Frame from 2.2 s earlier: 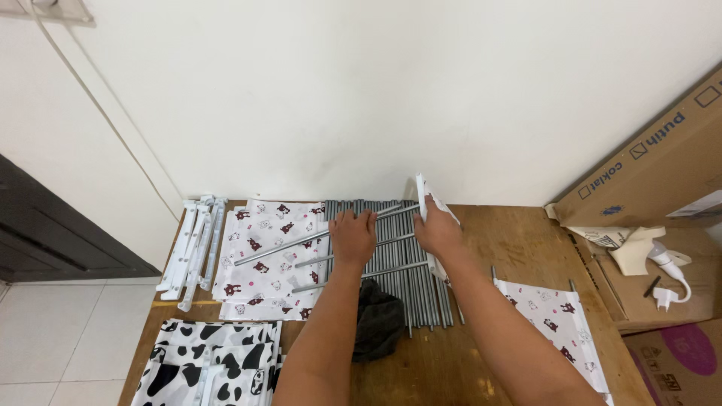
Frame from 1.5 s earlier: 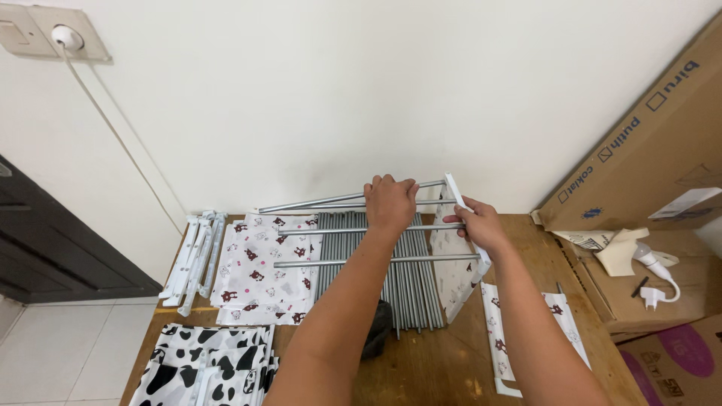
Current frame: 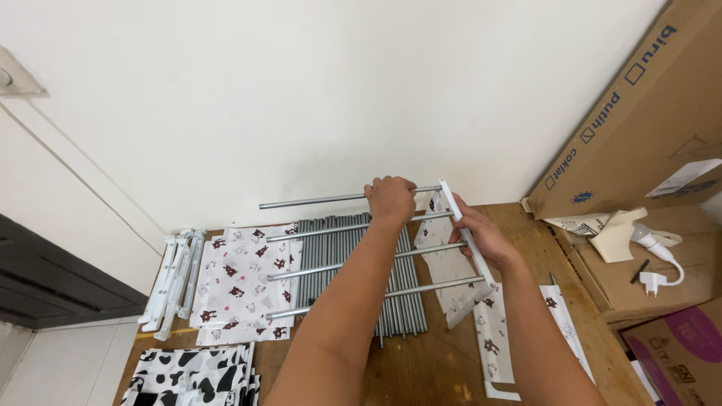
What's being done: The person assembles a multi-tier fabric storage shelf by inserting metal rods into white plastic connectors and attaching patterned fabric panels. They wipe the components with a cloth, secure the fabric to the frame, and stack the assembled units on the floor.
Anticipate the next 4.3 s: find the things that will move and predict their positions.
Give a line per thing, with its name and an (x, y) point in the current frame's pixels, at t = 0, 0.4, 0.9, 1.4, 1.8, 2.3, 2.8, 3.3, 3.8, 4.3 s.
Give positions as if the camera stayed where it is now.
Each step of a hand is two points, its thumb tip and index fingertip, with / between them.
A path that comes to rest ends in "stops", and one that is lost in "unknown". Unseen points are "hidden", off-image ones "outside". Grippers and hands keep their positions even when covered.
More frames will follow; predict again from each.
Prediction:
shelf frame with metal rods, white connector and fabric side: (434, 248) (437, 251) (439, 252) (438, 242) (432, 238) (424, 243) (421, 239) (407, 243) (425, 235) (425, 235)
gray metal rod: (350, 197) (350, 204) (353, 202) (372, 206) (378, 197) (379, 207) (376, 209) (374, 209) stops
left hand: (409, 194)/(413, 193) (413, 194)/(418, 197) (418, 196)/(422, 198) (422, 214)/(408, 200) (398, 259)/(380, 247) (383, 272)/(367, 262) (384, 277)/(369, 273) (349, 297)/(334, 288) (269, 328)/(255, 319) (259, 318)/(258, 310)
right hand: (459, 222)/(449, 196) (454, 210)/(451, 195) (456, 213)/(454, 197) (451, 208)/(456, 191) (439, 208)/(450, 186) (430, 211)/(439, 192) (421, 209)/(437, 197) (396, 219)/(404, 213) (280, 318)/(288, 305) (276, 312)/(289, 310)

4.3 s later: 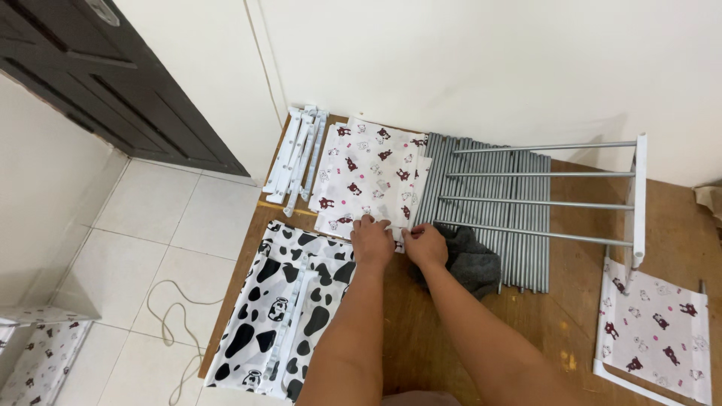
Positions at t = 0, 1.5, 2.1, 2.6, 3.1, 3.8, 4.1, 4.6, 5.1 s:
white bear-print fabric panel: (370, 177) (392, 168) (470, 186) (459, 226) (435, 237) (446, 221) (453, 205) (522, 219) (531, 262)
dark gray cloth: (465, 264) (465, 264) (465, 264) (465, 264) (465, 264) (528, 281) (715, 285) (601, 216) (573, 242)
left hand: (390, 233)/(388, 224) (383, 204)/(381, 208) (410, 210)/(390, 213) (453, 237)/(466, 249) (441, 235)/(445, 229) (439, 228)/(437, 205) (444, 206)/(445, 183) (534, 198)/(557, 200) (523, 204)/(547, 207)
right hand: (405, 232)/(415, 234) (393, 207)/(400, 205) (503, 227)/(505, 210) (519, 282)/(497, 264) (542, 288)/(502, 267) (514, 279)/(524, 269) outside (587, 226)/(622, 208) (552, 235)/(601, 196)

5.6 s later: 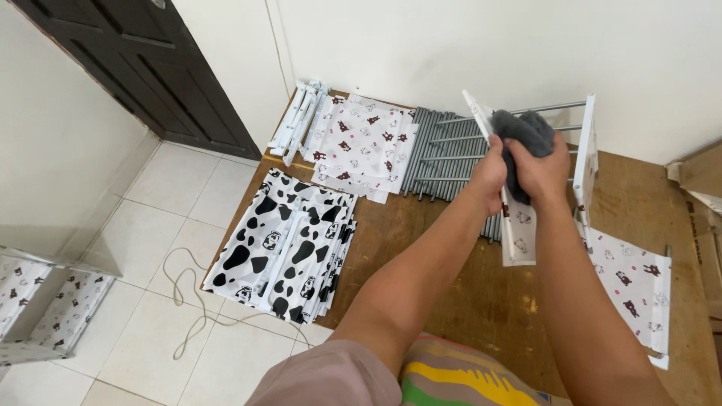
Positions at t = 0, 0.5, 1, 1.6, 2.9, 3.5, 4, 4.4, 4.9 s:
white bear-print fabric panel: (504, 192) (503, 130) (493, 138) (502, 168) (507, 146) (516, 166) (493, 162) (480, 133) (533, 123)
dark gray cloth: (522, 144) (529, 159) (516, 172) (513, 194) (525, 196) (539, 166) (510, 185) (494, 183) (525, 178)
left hand: (490, 134)/(517, 150) (491, 123)/(523, 135) (477, 123)/(507, 128) (492, 139)/(515, 161) (496, 131)/(520, 149) (513, 136)/(533, 158) (475, 151)/(507, 153) (459, 135)/(490, 138) (502, 150)/(507, 139)
right hand: (510, 142)/(532, 134) (516, 157)/(534, 153) (506, 163)/(516, 158) (532, 146)/(508, 157) (526, 144)/(522, 153) (544, 123)/(548, 139) (507, 151)/(523, 161) (484, 156)/(500, 159) (563, 139)/(518, 143)

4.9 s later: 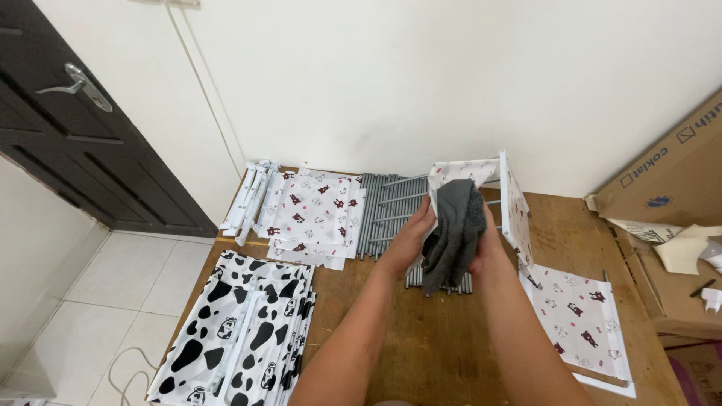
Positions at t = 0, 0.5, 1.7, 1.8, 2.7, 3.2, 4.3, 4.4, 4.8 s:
white bear-print fabric panel: (453, 180) (417, 195) (390, 236) (384, 237) (403, 243) (412, 239) (420, 251) (407, 242) (395, 210)
dark gray cloth: (453, 231) (423, 248) (425, 214) (425, 223) (400, 221) (423, 214) (425, 203) (419, 220) (400, 240)
left hand: (431, 208)/(435, 195) (395, 204)/(417, 201) (359, 192)/(390, 191) (360, 191)/(391, 191) (363, 189)/(396, 183) (382, 195)/(420, 189) (399, 201)/(427, 205) (385, 190)/(415, 200) (360, 196)/(383, 213)
right hand: (481, 191)/(446, 197) (419, 219)/(426, 221) (423, 207)/(425, 191) (421, 228)/(420, 203) (390, 217)/(406, 201) (415, 203)/(423, 193) (421, 197)/(424, 195) (416, 202)/(412, 201) (399, 224)/(402, 218)

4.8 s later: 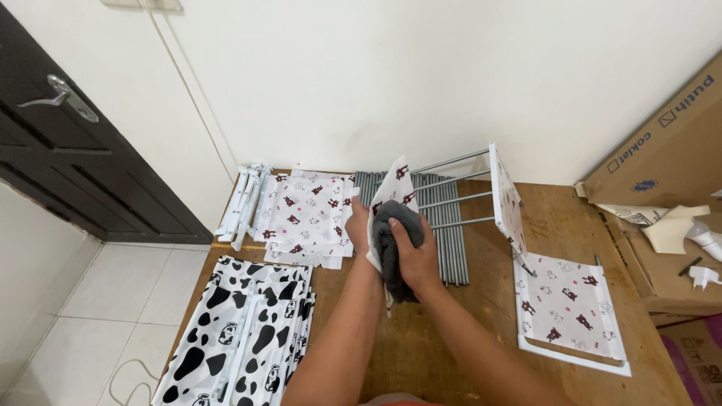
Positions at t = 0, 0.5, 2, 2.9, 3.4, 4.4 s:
white bear-print fabric panel: (389, 209) (401, 212) (381, 218) (388, 220) (433, 225) (396, 222)
dark gray cloth: (396, 239) (388, 237) (405, 252) (412, 252) (470, 272) (437, 211)
left hand: (353, 196)/(377, 212) (351, 209)/(384, 199) (372, 223)/(401, 219) (388, 198)/(401, 197) (370, 221)/(379, 230) (390, 215)/(389, 209)
right hand: (394, 223)/(396, 217) (382, 226)/(395, 217) (405, 204)/(400, 210) (391, 260)/(410, 231) (494, 224)/(460, 215) (477, 179)/(450, 172)

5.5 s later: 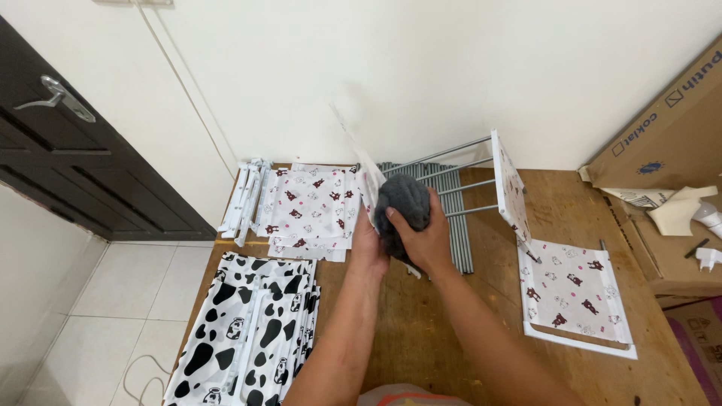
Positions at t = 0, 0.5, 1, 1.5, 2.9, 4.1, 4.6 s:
white bear-print fabric panel: (369, 186) (336, 197) (361, 207) (375, 239) (383, 228) (404, 187) (404, 173)
dark gray cloth: (402, 211) (405, 230) (410, 222) (432, 232) (413, 230) (453, 203) (461, 206)
left hand: (364, 196)/(389, 188) (341, 211)/(371, 192) (373, 217)/(397, 202) (352, 209)/(384, 204) (382, 197)/(412, 203) (401, 184)/(409, 190) (412, 178)/(414, 185)
right hand: (390, 211)/(420, 187) (393, 230)/(418, 205) (403, 220)/(413, 200) (429, 242)/(430, 205) (394, 233)/(415, 209) (456, 171)/(447, 174) (465, 172)/(452, 178)

